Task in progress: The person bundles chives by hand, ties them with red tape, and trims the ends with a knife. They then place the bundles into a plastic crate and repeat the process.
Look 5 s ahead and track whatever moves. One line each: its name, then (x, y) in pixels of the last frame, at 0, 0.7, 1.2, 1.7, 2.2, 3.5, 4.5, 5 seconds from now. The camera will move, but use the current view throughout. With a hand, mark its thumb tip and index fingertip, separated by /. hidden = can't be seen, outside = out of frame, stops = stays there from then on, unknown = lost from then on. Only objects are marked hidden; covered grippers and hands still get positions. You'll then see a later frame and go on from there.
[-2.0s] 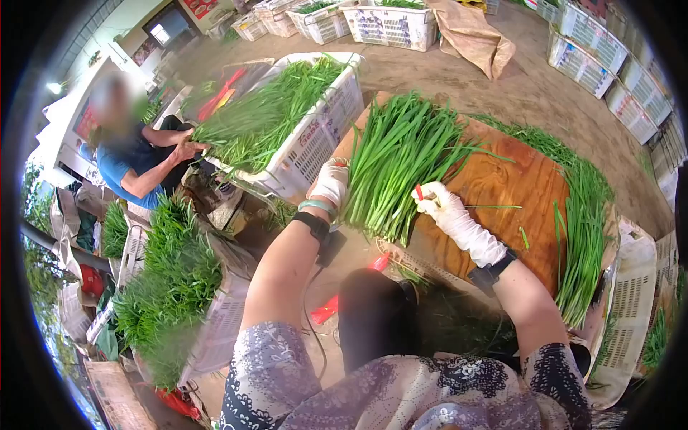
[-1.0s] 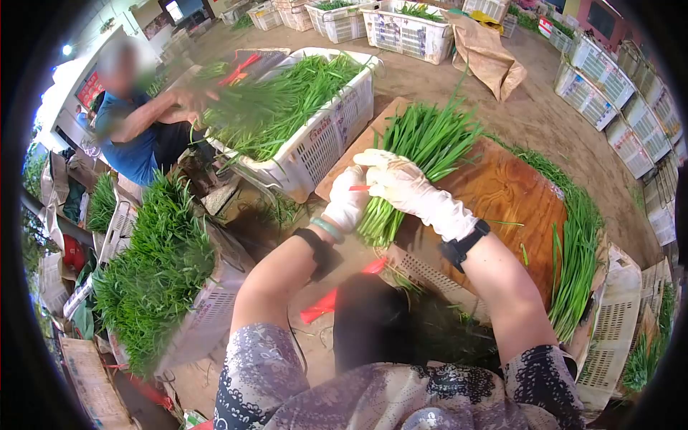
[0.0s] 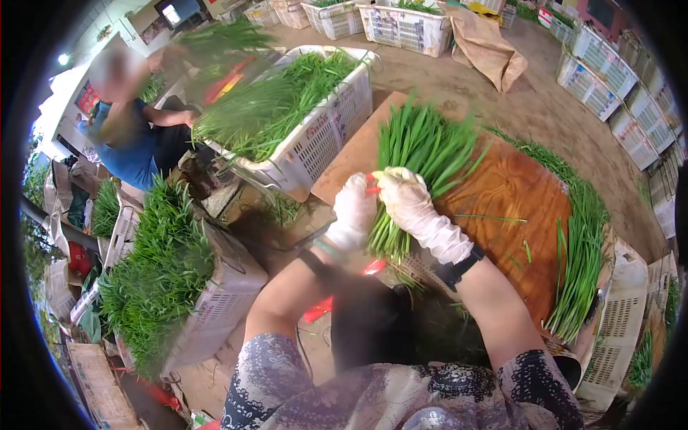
bundle of green chives: (414, 172) (412, 175) (407, 176) (410, 187) (410, 185) (483, 220) (520, 235) (574, 207)
red tape strip: (373, 185) (382, 186) (378, 195) (403, 224) (400, 220) (473, 207) (529, 261) (555, 262)
left hand: (370, 186)/(368, 176) (381, 194)/(382, 189) (375, 188)/(375, 189) (388, 188)/(393, 188) (363, 177)/(376, 162) (469, 239)/(470, 196) (511, 281)/(518, 205) (513, 233)/(505, 192)
right hand: (381, 187)/(379, 173) (382, 199)/(383, 175) (390, 201)/(384, 190) (362, 203)/(372, 204) (374, 197)/(375, 194) (500, 160)/(504, 152) (545, 281)/(578, 182) (618, 307)/(668, 188)

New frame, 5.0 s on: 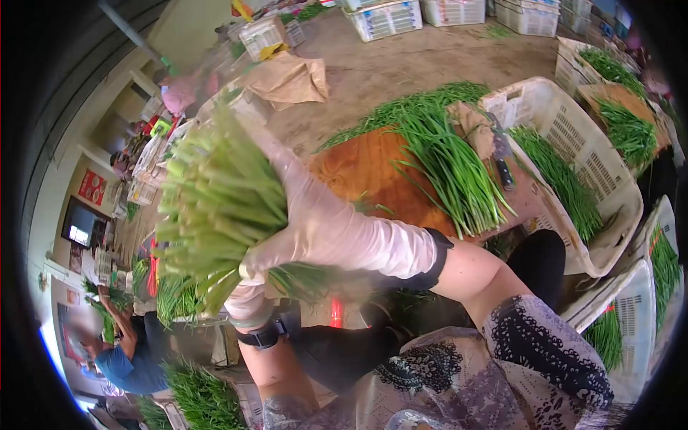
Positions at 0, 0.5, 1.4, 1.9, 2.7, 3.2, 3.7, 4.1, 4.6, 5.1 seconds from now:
bundle of green chives: (242, 220) (303, 190) (191, 252) (206, 298) (304, 250) (293, 256) (295, 254) (280, 270) stops
red tape strip: (288, 244) (304, 226) (200, 262) (216, 309) (281, 277) (322, 257) (319, 258) stops
cleaver knife: (501, 156) (501, 156) (394, 122) (376, 127) (392, 170) (343, 212) (376, 181) (337, 215) (376, 176) (362, 182)
left hand: (264, 252)/(254, 232) (313, 212)/(318, 173) (188, 255)/(179, 230) (209, 305)/(199, 279) (353, 245)/(321, 190) (352, 231)/(332, 209) (329, 251)/(297, 189) (347, 247)/(311, 208) (341, 252)/(300, 204) (323, 268)/(293, 228)
right hand: (249, 261)/(254, 120) (392, 184)/(383, 147) (437, 156)/(428, 150) (395, 135)/(393, 126) (408, 210)/(408, 185) (370, 250)/(366, 234) (393, 214)/(390, 196) (369, 240)/(360, 223) (396, 201)/(394, 184) (332, 221)/(330, 218)

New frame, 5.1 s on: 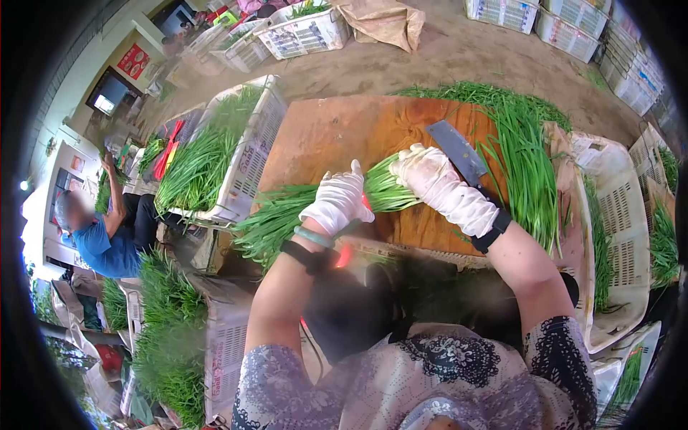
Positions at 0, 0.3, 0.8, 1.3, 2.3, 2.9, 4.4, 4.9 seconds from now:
bundle of green chives: (317, 206) (315, 206) (319, 203) (327, 208) (342, 195) (345, 192) (330, 204) (338, 203)
red tape strip: (365, 202) (365, 202) hidden hidden (362, 177) (362, 173) hidden (367, 180)
cleaver knife: (459, 154) (459, 154) (452, 145) (451, 138) (474, 137) (430, 150) (429, 177) (432, 184)
left hand: (368, 219)/(352, 162) (368, 220)/(351, 163) (380, 216)/(361, 144) (403, 224)/(391, 167) (408, 192)/(403, 147) (411, 185)/(403, 142) (418, 209)/(401, 145) (413, 206)/(401, 181)
right hand: (404, 174)/(402, 170) (409, 174)/(407, 170) (466, 152)/(457, 124) (474, 164)/(474, 140) (469, 165)/(463, 169) (434, 180)/(433, 177) (443, 226)/(444, 221) (449, 229)/(451, 224)

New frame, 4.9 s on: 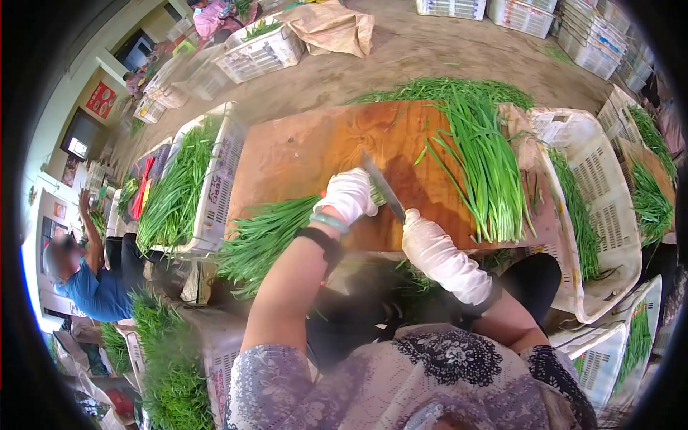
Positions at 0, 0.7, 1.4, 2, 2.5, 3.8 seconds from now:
bundle of green chives: (299, 220) (300, 221) (300, 223) (299, 224) (293, 215) (387, 249)
red tape strip: (324, 193) (325, 195) (324, 202) (323, 208) hidden (379, 218)
cleaver knife: (384, 188) (375, 178) (373, 179) (381, 102) hidden (345, 152)
left hand: (372, 212)/(356, 189) (370, 207)/(359, 188) (370, 210)/(364, 193) (367, 227)/(360, 199) (352, 217)/(337, 168) (361, 253)/(382, 197)
right hand: (408, 229)/(410, 224) (395, 211)/(399, 202) (394, 197)/(395, 209) (395, 106)/(395, 112) (424, 85)/(428, 100) (383, 266)/(430, 175)

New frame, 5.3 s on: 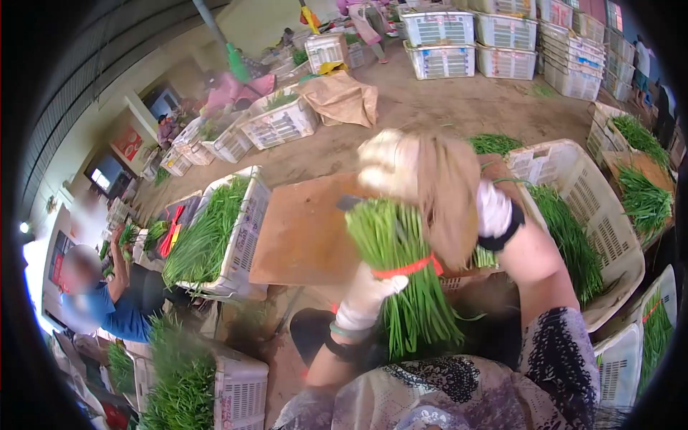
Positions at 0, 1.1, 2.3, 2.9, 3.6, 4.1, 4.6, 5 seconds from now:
bundle of green chives: (406, 274) (355, 310) (358, 313) (324, 266) (285, 222) (292, 228) (391, 243) (371, 267)
red tape strip: (409, 268) (359, 314) (361, 312) (313, 242) (234, 212) (279, 211) (382, 236) (360, 287)
brown cloth rag: (446, 196) (409, 223) hidden (423, 205) stops
left hand: (409, 282)/(403, 239) (347, 323)/(349, 265) (343, 319)/(353, 265) (300, 247)/(319, 229) (232, 214)/(246, 200) (281, 218)/(267, 194) (384, 263)/(306, 205) (387, 289)/(361, 228)
right hand: (389, 190)/(371, 173) (315, 275)/(297, 265) (313, 283)/(301, 281) (329, 228)/(324, 177) (385, 213)/(375, 178) (351, 262)/(368, 184) (385, 230)/(384, 188) (372, 299)/(357, 203)

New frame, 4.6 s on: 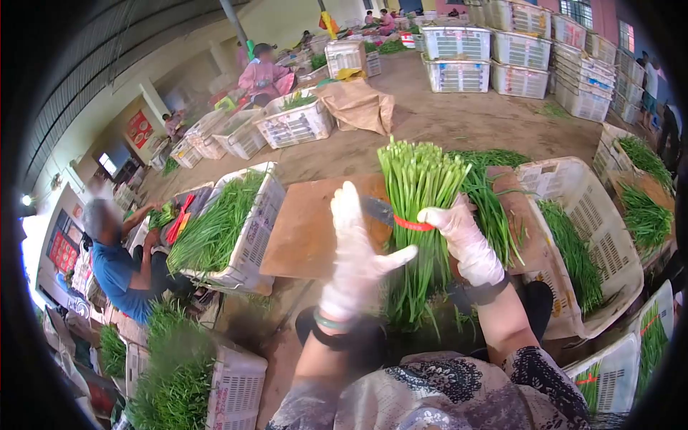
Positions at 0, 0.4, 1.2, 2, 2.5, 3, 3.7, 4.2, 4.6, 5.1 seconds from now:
bundle of green chives: (419, 231) (401, 251) (399, 276) (398, 240) (377, 229) (390, 255) (379, 253) (310, 216) (305, 190) (551, 198)
red tape strip: (412, 225) (389, 270) (399, 283) (392, 223) (366, 205) (377, 233) (362, 231) (269, 192) (254, 172) (547, 191)
left hand: (410, 251)/(343, 190) (413, 274)/(391, 218) (391, 285)/(408, 246) (398, 223)/(395, 202) (376, 205)/(367, 189) (390, 232)/(376, 209) (370, 231)/(366, 211) (270, 191)/(276, 187) (255, 172)/(261, 163) (514, 183)/(520, 160)
right hand: (415, 218)/(415, 181) (408, 275)/(392, 192) (418, 186)/(405, 185) (420, 190)/(420, 160) (427, 253)/(429, 248) (368, 194)/(362, 170) (423, 137)/(404, 115) (467, 302)/(461, 297) (437, 175)/(428, 140) (520, 273)/(627, 170)

